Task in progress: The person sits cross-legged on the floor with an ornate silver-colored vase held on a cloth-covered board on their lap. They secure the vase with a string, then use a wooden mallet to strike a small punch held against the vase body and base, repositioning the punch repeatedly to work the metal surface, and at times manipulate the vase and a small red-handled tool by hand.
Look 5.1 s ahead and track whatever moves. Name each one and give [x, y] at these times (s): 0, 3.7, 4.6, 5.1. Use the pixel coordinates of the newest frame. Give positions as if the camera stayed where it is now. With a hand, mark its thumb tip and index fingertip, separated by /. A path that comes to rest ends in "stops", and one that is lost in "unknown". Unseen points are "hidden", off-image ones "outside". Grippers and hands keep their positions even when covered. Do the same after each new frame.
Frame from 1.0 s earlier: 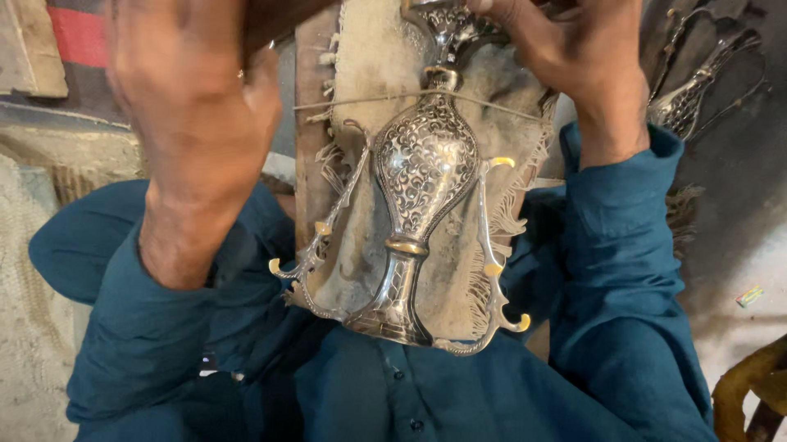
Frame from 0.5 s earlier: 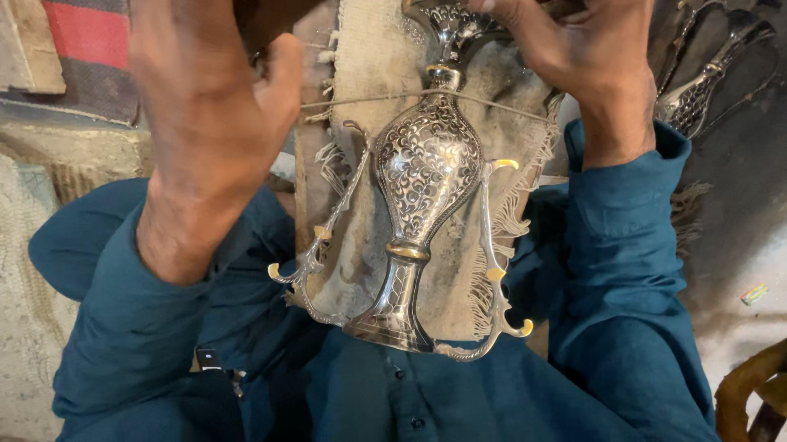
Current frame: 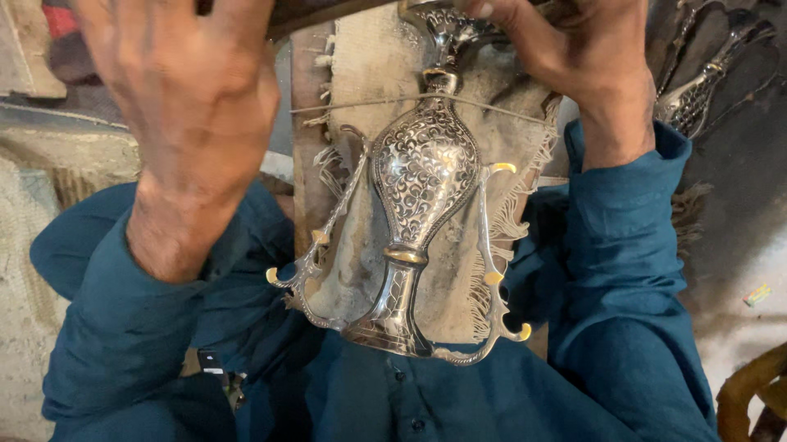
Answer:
wooden mallet stick: [314, 12] hidden [364, 6] outside
right hand: [501, 1]/[488, 1] [511, 19]/[511, 10] [502, 23]/[508, 17] [505, 20]/[506, 10]

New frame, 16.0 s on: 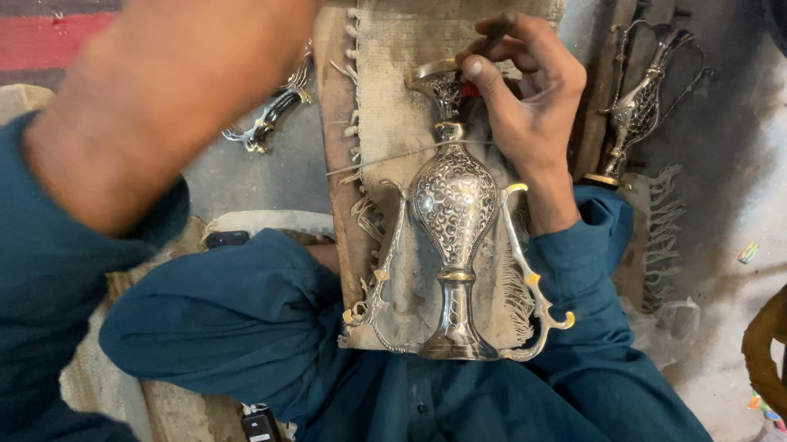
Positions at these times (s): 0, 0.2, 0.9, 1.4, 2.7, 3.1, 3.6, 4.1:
ornate silver two-handled vase: [454, 206] [454, 206] [454, 206] [425, 158] [432, 147] [421, 158] [448, 162] [483, 196]
small punch with red grip: [482, 55] [522, 51] [587, 81] hidden hidden [553, 333] [535, 355] [604, 185]
thin string: [430, 146] [430, 146] [430, 146] [483, 126] [592, 142] [489, 341] [462, 351] [547, 200]
right hand: [474, 59]/[495, 25] [534, 25]/[542, 8] [575, 49]/[565, 79] [494, 105]/[503, 88] [602, 86]/[605, 88] [520, 351]/[508, 334] [497, 375]/[485, 349] [553, 178]/[555, 170]

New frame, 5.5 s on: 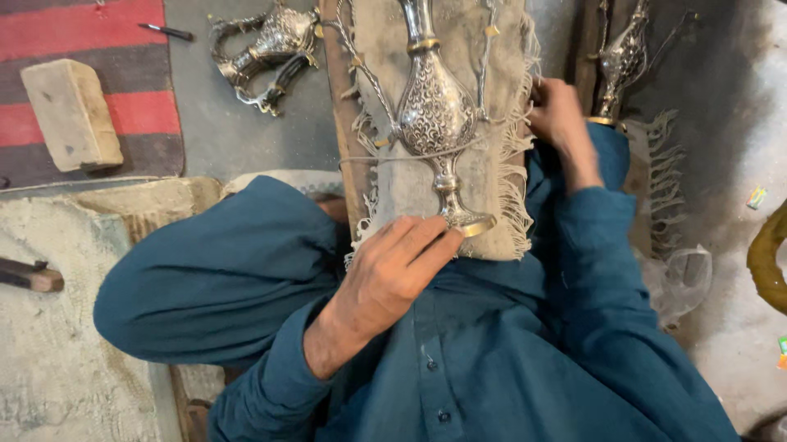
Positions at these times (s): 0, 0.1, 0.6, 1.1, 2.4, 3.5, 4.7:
wooden mallet stick: hidden hidden hidden hidden [340, 318] [262, 218] [329, 132]
small punch with red grip: hidden hidden hidden hidden [589, 150] [444, 169] [429, 165]
thin string: [424, 156] [426, 155] [426, 145] [425, 144] [400, 156] stops
left hand: [436, 258]/[454, 232] [436, 257]/[453, 231] [426, 248]/[451, 222] [431, 244]/[446, 223] [344, 294]/[339, 287] [309, 266]/[285, 222] [290, 187]/[289, 115]
right hand: [516, 104]/[514, 84] [497, 91]/[495, 73] [499, 66]/[507, 36] [476, 112]/[470, 78] [587, 164]/[591, 143] [451, 192]/[445, 152] [436, 193]/[435, 155]

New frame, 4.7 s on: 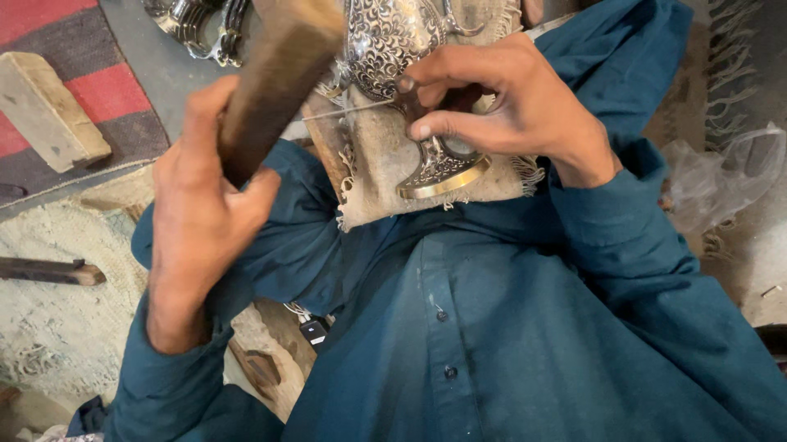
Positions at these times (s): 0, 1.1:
wooden mallet stick: [271, 98] [292, 98]
small punch with red grip: [411, 101] [417, 116]
left hand: [262, 159]/[229, 81] [258, 133]/[252, 61]

